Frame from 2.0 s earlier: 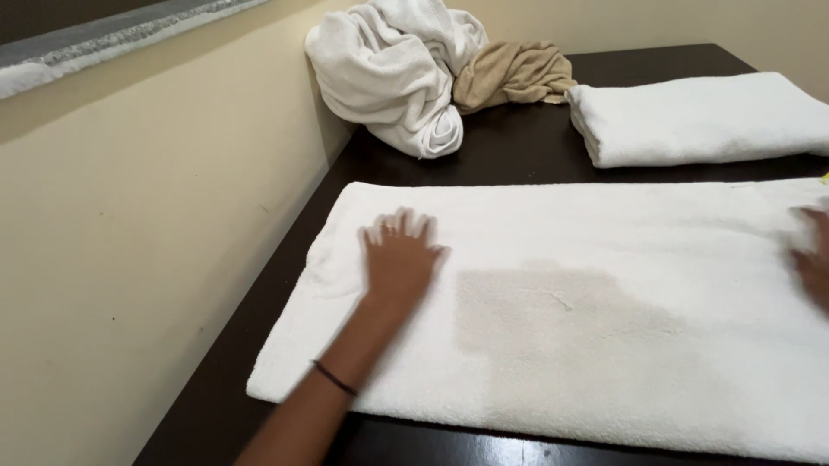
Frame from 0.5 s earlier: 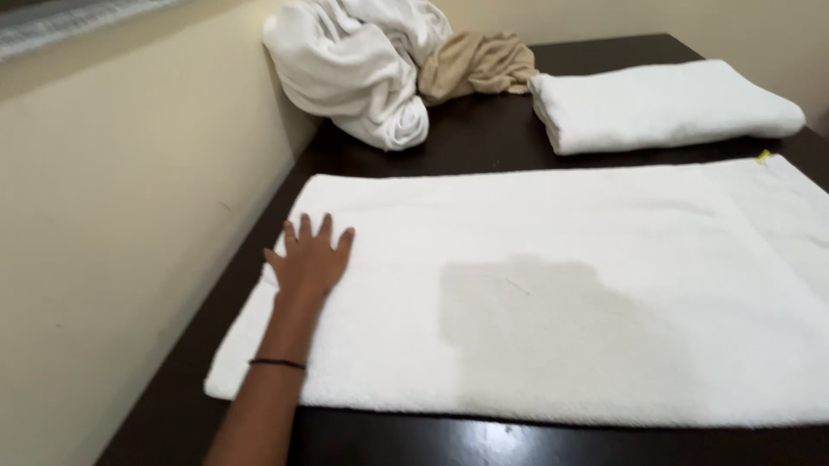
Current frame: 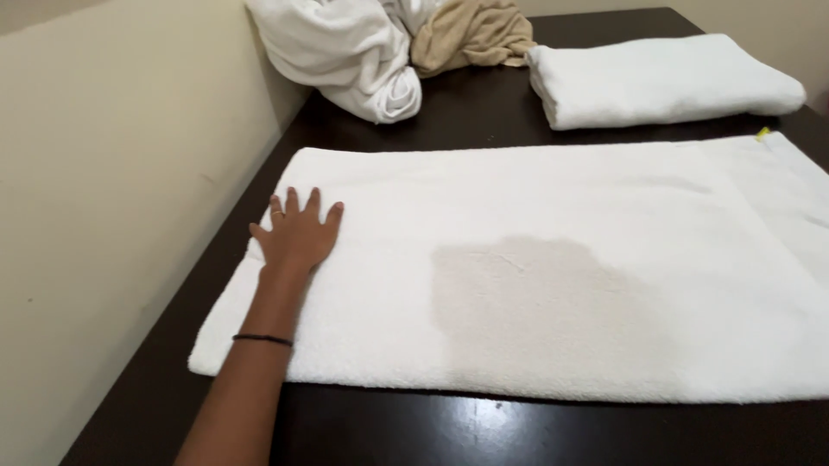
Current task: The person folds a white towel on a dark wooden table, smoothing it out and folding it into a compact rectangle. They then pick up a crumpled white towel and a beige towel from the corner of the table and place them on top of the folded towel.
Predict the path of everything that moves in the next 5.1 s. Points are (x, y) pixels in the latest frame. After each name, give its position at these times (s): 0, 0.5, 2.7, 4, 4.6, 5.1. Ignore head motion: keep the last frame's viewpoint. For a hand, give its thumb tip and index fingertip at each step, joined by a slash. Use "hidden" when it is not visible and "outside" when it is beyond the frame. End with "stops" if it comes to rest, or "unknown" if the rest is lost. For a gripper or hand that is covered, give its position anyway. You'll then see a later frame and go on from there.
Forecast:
left hand: (341, 208)/(315, 190) (351, 208)/(330, 192) (395, 261)/(362, 234) (497, 308)/(484, 263) (502, 316)/(494, 269) (507, 317)/(497, 269)

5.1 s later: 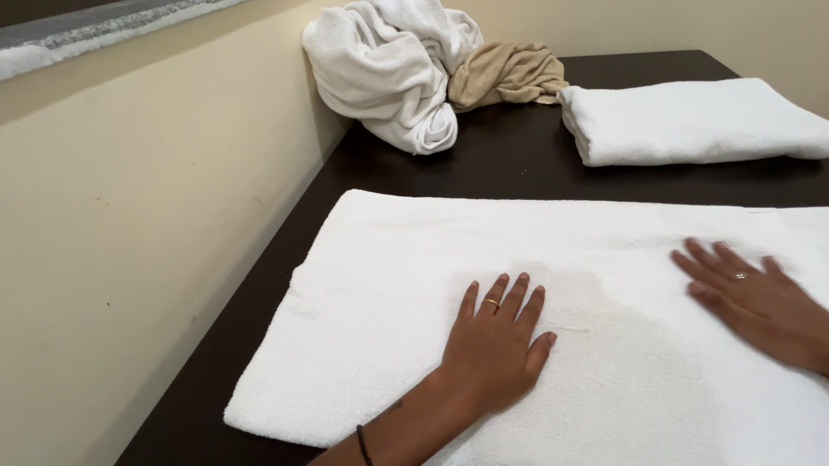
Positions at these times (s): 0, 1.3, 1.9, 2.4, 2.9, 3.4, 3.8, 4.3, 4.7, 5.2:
left hand: (548, 339)/(536, 292) (434, 290)/(426, 258) (533, 273)/(502, 236) (417, 222)/(395, 201) (481, 242)/(462, 219) (483, 244)/(467, 218) (422, 225)/(394, 204) (419, 237)/(395, 227) (577, 324)/(562, 280) (596, 375)/(573, 313)
right hand: (682, 295)/(674, 256) (576, 303)/(588, 259) (578, 304)/(589, 261) (579, 308)/(587, 263) (520, 289)/(512, 249) (700, 251)/(699, 221) (749, 246)/(759, 221) (725, 254)/(746, 223) (594, 309)/(587, 265) (592, 352)/(577, 295)

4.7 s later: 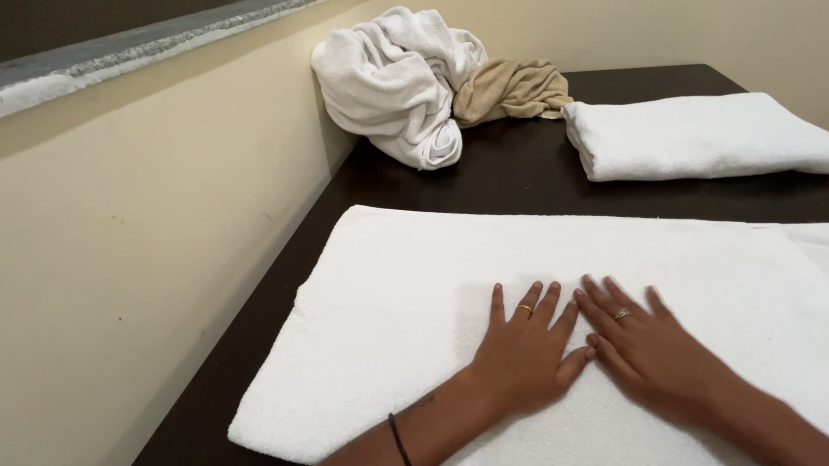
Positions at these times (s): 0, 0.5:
left hand: (583, 349)/(568, 302) (604, 402)/(580, 337)
right hand: (601, 332)/(593, 285) (599, 378)/(583, 317)

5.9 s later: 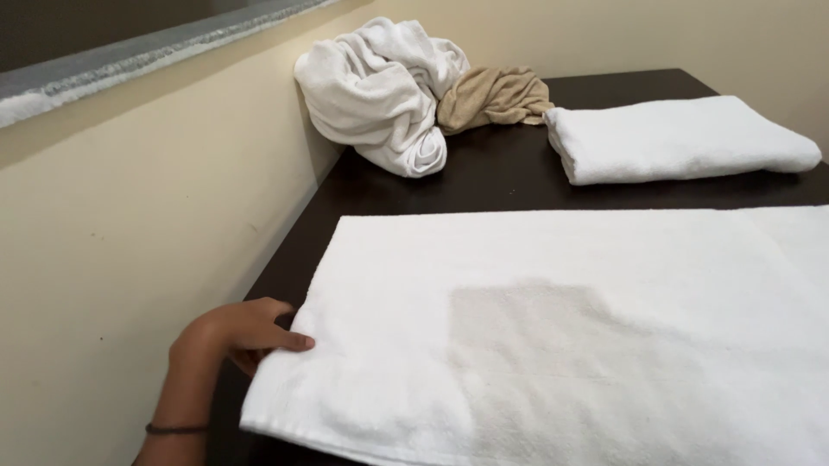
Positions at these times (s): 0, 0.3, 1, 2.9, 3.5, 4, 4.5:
white towel with yellow tag: (563, 330) (566, 332) (571, 332) (578, 333) (578, 333) (585, 339) (587, 331)
left hand: (326, 343)/(322, 319) (481, 342)/(459, 290) (560, 416)/(556, 367) (604, 357)/(559, 281) outside/(743, 457) outside/(615, 429) (563, 433)/(574, 395)

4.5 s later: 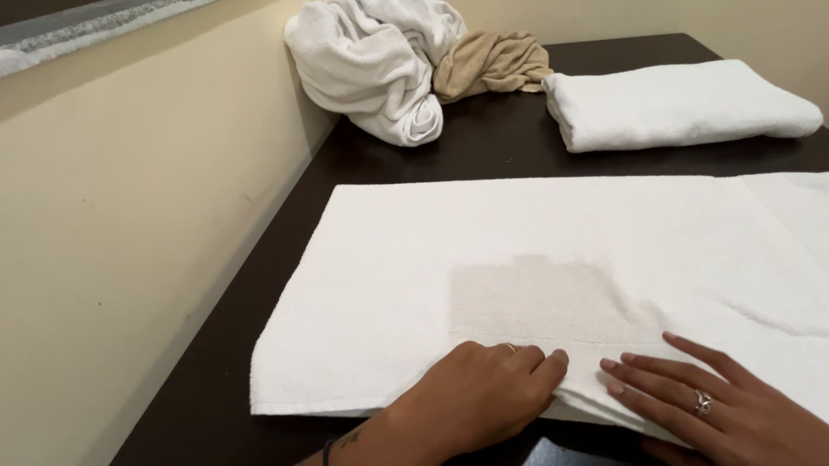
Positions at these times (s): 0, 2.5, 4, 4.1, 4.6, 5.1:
white towel with yellow tag: (567, 295) (562, 308) (659, 314) (659, 317) (653, 315) (649, 312)
left hand: (539, 391)/(551, 355) (312, 311)/(274, 310) (568, 427)/(564, 362) (527, 437)/(516, 373) (445, 414)/(454, 387) (496, 304)/(483, 316)
right hand: (650, 447)/(611, 387) (701, 419)/(691, 333) (581, 267)/(599, 276) (581, 269)/(596, 274) (571, 264)/(594, 268) (555, 216)/(563, 209)

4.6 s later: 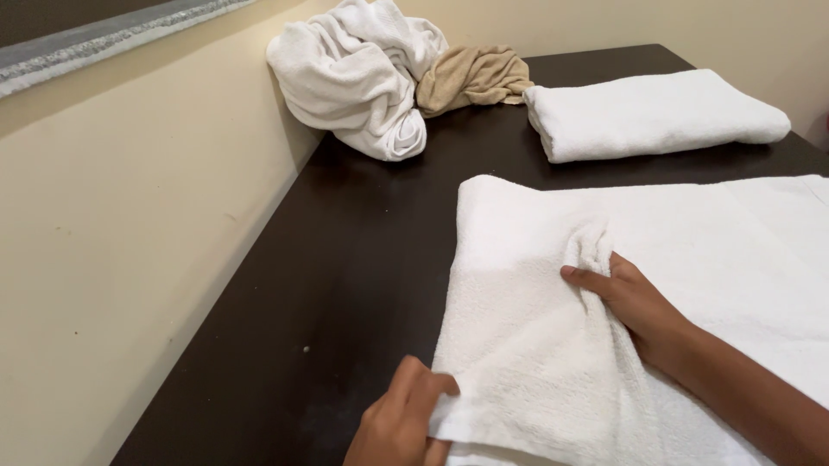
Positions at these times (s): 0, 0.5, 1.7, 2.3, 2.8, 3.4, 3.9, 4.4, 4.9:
left hand: (440, 419)/(448, 392) (484, 307)/(473, 320) (471, 238)/(447, 203) (472, 216)/(444, 170) (592, 229)/(530, 199) (583, 234)/(558, 236) (596, 322)/(586, 321) (657, 308)/(622, 310) (642, 234)/(608, 289)
right hand: (557, 267)/(580, 270) (539, 221)/(548, 214) (575, 346)/(572, 326) (597, 361)/(594, 371) (651, 289)/(641, 275) (634, 301)/(622, 299) (617, 340)/(635, 349) (644, 345)/(639, 330) (647, 349)/(634, 337)

